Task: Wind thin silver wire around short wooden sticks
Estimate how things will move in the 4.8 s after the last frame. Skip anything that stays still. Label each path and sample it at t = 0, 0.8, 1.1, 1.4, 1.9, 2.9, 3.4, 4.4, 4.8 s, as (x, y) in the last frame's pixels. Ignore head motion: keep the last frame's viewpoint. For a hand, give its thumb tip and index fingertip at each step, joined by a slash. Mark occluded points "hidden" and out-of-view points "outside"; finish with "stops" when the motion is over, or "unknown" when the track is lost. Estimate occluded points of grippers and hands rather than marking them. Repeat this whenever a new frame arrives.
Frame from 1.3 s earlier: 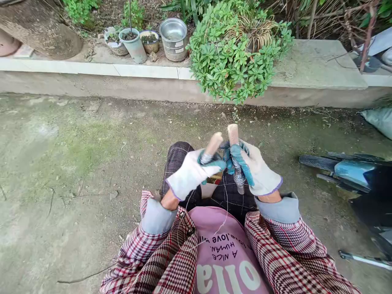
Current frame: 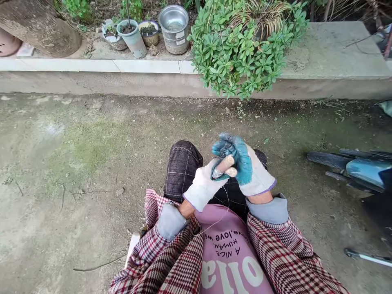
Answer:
thick wooden stick wound with silver wire: (220, 169) (193, 168) (185, 169) (178, 172) (170, 179) (144, 177) (127, 178) (163, 149) (162, 166)
slimmer wooden stick wound with silver wire: hidden (236, 169) (229, 162) (235, 161) (242, 160) (246, 156) (247, 155) (217, 181) (217, 180)
left hand: (228, 174)/(222, 169) (208, 164)/(204, 163) (201, 165)/(197, 167) (196, 168)/(191, 166) (185, 169)/(177, 171) (152, 165)/(147, 164) (134, 167)/(128, 169) (186, 148)/(179, 147) (167, 154)/(175, 149)
right hand: (241, 133)/(227, 133) (231, 166)/(227, 165) (221, 166)/(231, 166) (225, 162)/(231, 159) (240, 151)/(231, 157) (238, 157)/(242, 158) (242, 152)/(241, 157) (209, 164)/(206, 168) (232, 161)/(230, 162)

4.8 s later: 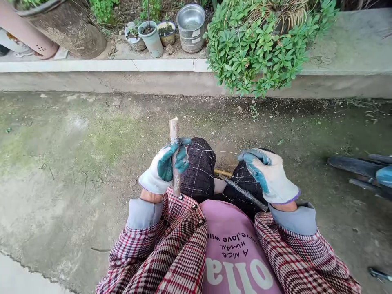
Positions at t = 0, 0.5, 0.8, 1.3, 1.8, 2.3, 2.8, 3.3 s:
thick wooden stick wound with silver wire: (176, 158) (216, 178) (212, 173) (205, 165) (211, 187) (210, 187) (205, 172) (208, 174)
left hand: (180, 146)/(187, 143) (218, 182)/(218, 176) unknown
right hand: (243, 157)/(241, 158) (247, 138)/(244, 140) (227, 153)/(228, 156) (233, 175)/(225, 172) (243, 170)/(235, 178) (255, 147)/(254, 147) (317, 146)/(320, 137) (309, 121)/(297, 123)

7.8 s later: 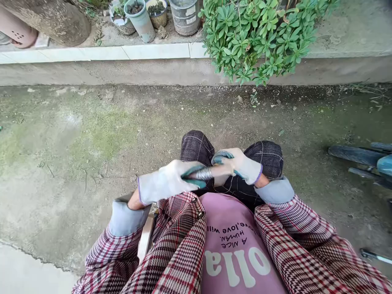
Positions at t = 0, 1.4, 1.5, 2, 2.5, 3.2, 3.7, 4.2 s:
thick wooden stick wound with silver wire: (199, 175) (179, 157) (186, 161) (192, 172) (195, 173) (199, 168) (204, 171) (210, 185)
left hand: (199, 180)/(198, 178) (200, 159)/(190, 156) (206, 166)/(198, 164) (212, 178)/(209, 168) (218, 181)/(213, 173) (218, 180)/(202, 184) (216, 178)/(213, 174) (216, 184)/(221, 178)
right hand: (215, 159)/(214, 162) (229, 172)/(220, 171) (230, 174)/(221, 172) (226, 174)/(219, 170) (222, 176)/(216, 178) (219, 177)/(209, 179) (221, 175)/(214, 175) (217, 182)/(220, 179)

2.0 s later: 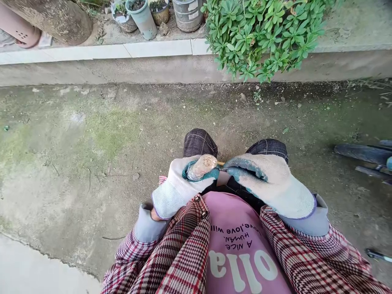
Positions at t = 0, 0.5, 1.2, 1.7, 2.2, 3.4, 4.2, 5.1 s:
thick wooden stick wound with silver wire: (196, 171) (199, 171) (203, 167) (208, 170) (214, 184) (203, 172) (199, 174) (198, 170)
left hand: (216, 176)/(213, 166) (222, 180)/(217, 172) (223, 179)/(206, 183) (220, 176)/(217, 173) (220, 183)/(225, 177) (222, 178)/(216, 171) (215, 170)/(213, 175) (215, 169)/(213, 171)
right hand: (231, 172)/(223, 168) (227, 175)/(220, 176) (224, 175)/(213, 177) (225, 174)/(218, 173) (221, 181)/(224, 177) (224, 174)/(222, 169) (224, 176)/(220, 171) (223, 172)/(223, 164)

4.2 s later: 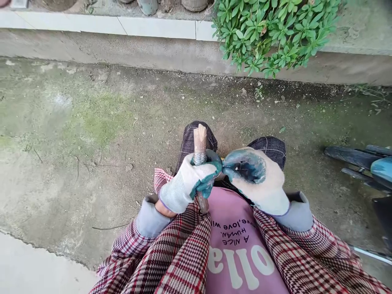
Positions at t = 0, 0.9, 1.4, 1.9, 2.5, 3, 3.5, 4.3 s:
thick wooden stick wound with silver wire: (201, 167) (199, 163) (192, 165) (206, 171) (203, 152) (206, 147) (212, 158) (185, 159)
left hand: (219, 164)/(215, 169) (217, 163)/(215, 165) (201, 159)/(200, 158) (203, 166)/(197, 164) (215, 162)/(212, 160) (216, 158)/(211, 158) (222, 170)/(217, 163) (199, 169)/(193, 159)
right hand: (227, 171)/(224, 165) (226, 167)/(227, 159) (235, 172)/(226, 171) (226, 158)/(222, 161) (224, 158)/(219, 160) (225, 157)/(221, 161) (225, 162)/(217, 157) (234, 166)/(232, 166)

